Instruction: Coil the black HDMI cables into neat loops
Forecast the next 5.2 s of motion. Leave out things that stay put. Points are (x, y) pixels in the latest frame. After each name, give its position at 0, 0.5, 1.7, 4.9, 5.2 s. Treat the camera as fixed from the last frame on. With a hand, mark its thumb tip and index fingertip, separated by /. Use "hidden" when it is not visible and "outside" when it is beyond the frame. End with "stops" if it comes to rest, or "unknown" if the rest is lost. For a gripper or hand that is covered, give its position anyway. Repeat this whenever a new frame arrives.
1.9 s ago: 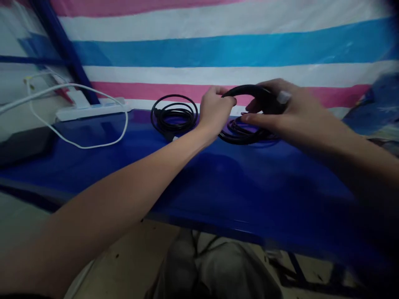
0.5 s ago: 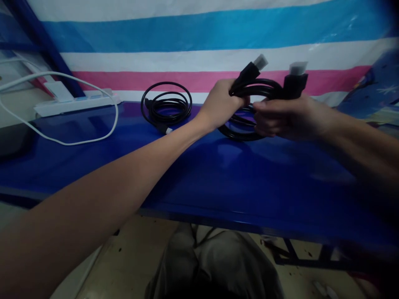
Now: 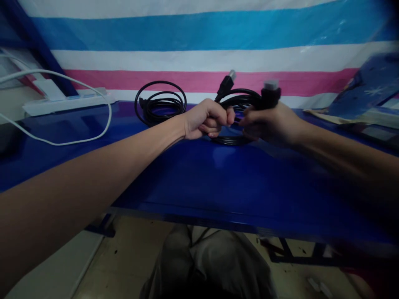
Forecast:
black HDMI cable: (238, 116) (244, 110) (159, 90) (161, 100) (163, 96)
left hand: (229, 122)/(230, 121) (237, 120)/(239, 118) (157, 103)/(157, 96) unknown
right hand: (238, 125)/(259, 120) (240, 133)/(268, 136) unknown

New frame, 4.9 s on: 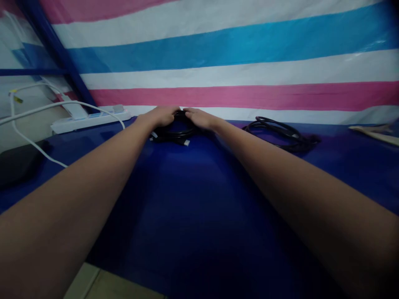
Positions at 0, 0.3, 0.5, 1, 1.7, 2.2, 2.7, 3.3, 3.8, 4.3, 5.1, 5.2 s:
black HDMI cable: (175, 125) (177, 122) (175, 125) (183, 125) (183, 126) (178, 123) (195, 130) (184, 129) stops
black HDMI cable: (281, 135) (281, 135) (281, 135) (281, 135) (281, 135) (281, 135) (281, 135) (281, 135) (281, 135) (286, 128) (283, 116) (282, 110)
black HDMI cable: (173, 134) (174, 131) (174, 135) (181, 139) (182, 133) (177, 129) (193, 140) (184, 140) stops
right hand: (186, 113)/(179, 111) (196, 104)/(190, 105) (201, 103)/(194, 105) (211, 124)/(206, 118) (226, 107)/(216, 115) (224, 107)/(214, 116) (213, 122)/(210, 120) (213, 119)/(209, 116) (302, 124)/(316, 141) (334, 102)/(340, 83) (247, 168)/(232, 132) (257, 159)/(246, 114)

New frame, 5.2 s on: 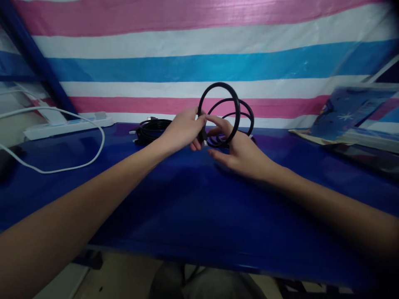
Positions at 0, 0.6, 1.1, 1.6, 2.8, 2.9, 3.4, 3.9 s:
black HDMI cable: (226, 116) (225, 122) (230, 120) (215, 108) (219, 131) (217, 133) (218, 133) (224, 134)
left hand: (209, 117)/(210, 119) (206, 135)/(217, 137) (214, 129)/(225, 128) (207, 126)/(211, 118) (218, 139)/(218, 127) (221, 139)/(219, 135) (222, 131)/(219, 135) (223, 138)/(222, 138)
right hand: (212, 151)/(201, 119) (207, 152)/(197, 130) (209, 137)/(197, 121) (216, 126)/(202, 125) (228, 132)/(232, 101) (226, 133)/(225, 111) (225, 127)/(233, 133) (225, 129)/(232, 124)

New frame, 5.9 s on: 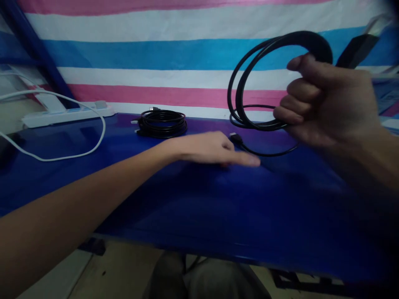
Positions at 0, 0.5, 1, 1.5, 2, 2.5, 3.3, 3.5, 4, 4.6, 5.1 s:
black HDMI cable: (277, 86) (254, 110) (236, 131) (232, 131) (264, 97) (247, 122) (240, 123) (238, 122) (239, 123) (231, 125) (237, 126)
left hand: (259, 156)/(234, 159) (255, 103)/(251, 113) (257, 114)/(227, 124) (247, 122)/(232, 132) (190, 90)/(189, 98) (265, 111)/(243, 136) (241, 129)/(213, 132) (240, 129)/(217, 137) (235, 134)/(220, 131) (231, 128)/(206, 133) (237, 138)/(209, 140)
right hand: (292, 61)/(295, 67) (254, 104)/(256, 98) (248, 118)/(256, 107) (234, 124)/(241, 132) (274, 85)/(285, 91) (240, 110)/(255, 118) (238, 131)/(268, 136) (241, 130)/(258, 146) (237, 124)/(251, 143) (229, 129)/(251, 143) (236, 133)/(267, 138)

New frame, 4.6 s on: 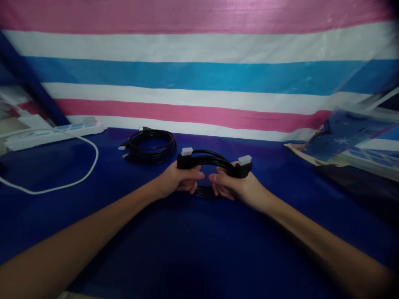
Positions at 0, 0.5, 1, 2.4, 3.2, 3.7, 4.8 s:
black HDMI cable: (209, 172) (212, 179) (211, 181) (208, 187) (207, 174) (207, 176) (206, 178)
left hand: (209, 177)/(185, 178) (212, 191)/(186, 192) (211, 190)/(186, 192) (222, 204)/(176, 211) (205, 169)/(174, 181) (204, 172)/(174, 186) (204, 177)/(178, 184)
right hand: (206, 178)/(227, 191) (212, 185)/(240, 192) (211, 184)/(239, 192) (206, 162)/(227, 183) (204, 175)/(238, 192) (205, 173)/(238, 192) (204, 181)/(237, 197)

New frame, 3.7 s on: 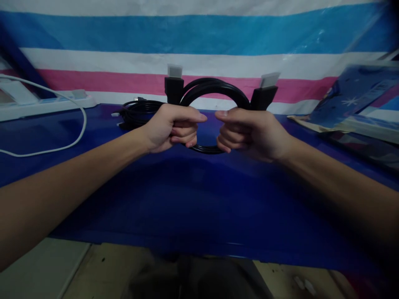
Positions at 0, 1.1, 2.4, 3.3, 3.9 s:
left hand: (208, 115)/(175, 126) (207, 121)/(178, 128) (207, 126)/(188, 134) (209, 126)/(189, 137) (208, 116)/(205, 116)
right hand: (209, 111)/(246, 129) (208, 117)/(245, 136) (211, 120)/(245, 134) (211, 119)/(238, 136) (215, 112)/(239, 123)

